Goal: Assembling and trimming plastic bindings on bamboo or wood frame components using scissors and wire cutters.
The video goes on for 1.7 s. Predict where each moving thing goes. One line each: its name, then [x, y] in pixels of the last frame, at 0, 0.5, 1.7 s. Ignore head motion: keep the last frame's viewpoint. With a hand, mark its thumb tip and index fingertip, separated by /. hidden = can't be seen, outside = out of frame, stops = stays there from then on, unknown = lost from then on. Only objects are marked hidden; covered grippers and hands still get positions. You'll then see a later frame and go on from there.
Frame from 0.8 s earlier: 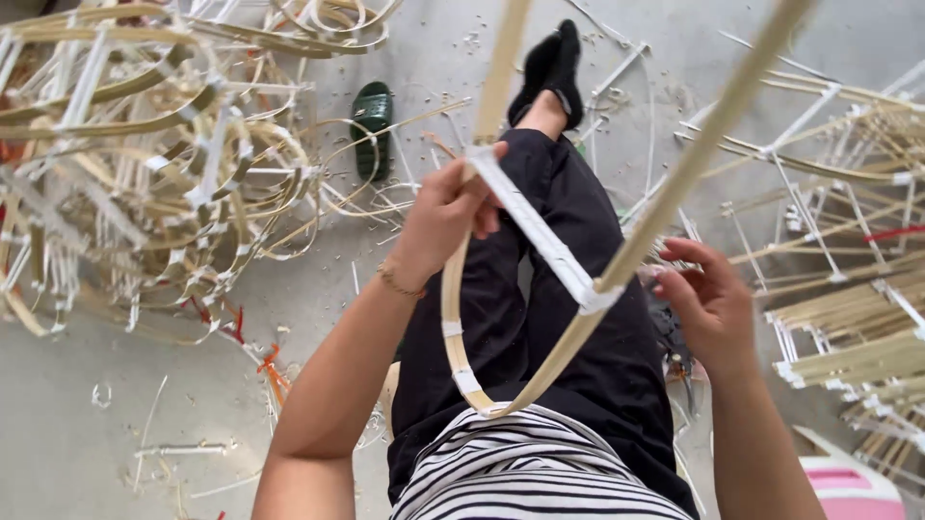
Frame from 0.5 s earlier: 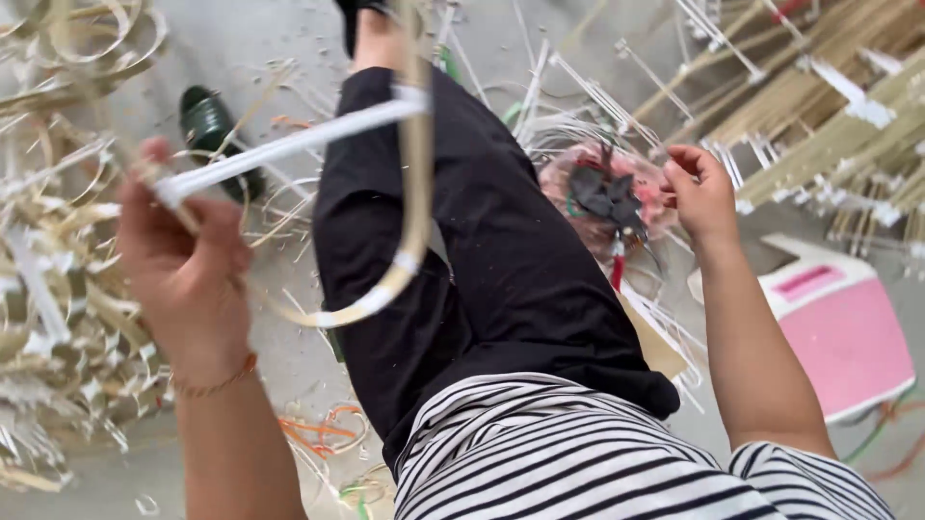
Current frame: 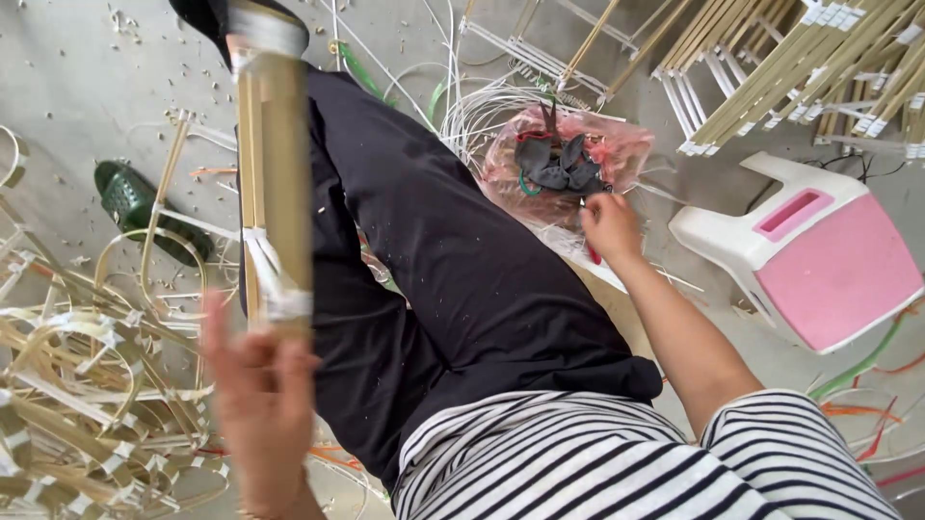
U-shaped bamboo frame with white crossbars: [272, 217] [289, 223] [314, 216]
green-handled scissors: [546, 144] [546, 144] [489, 297]
dark gray cloth: [558, 163] [537, 200] hidden
left hand: [288, 345]/[201, 300] [351, 321]/[298, 272] [389, 275]/[345, 255]
right hand: [581, 216]/[587, 207] [546, 203]/[542, 185] [491, 284]/[461, 304]

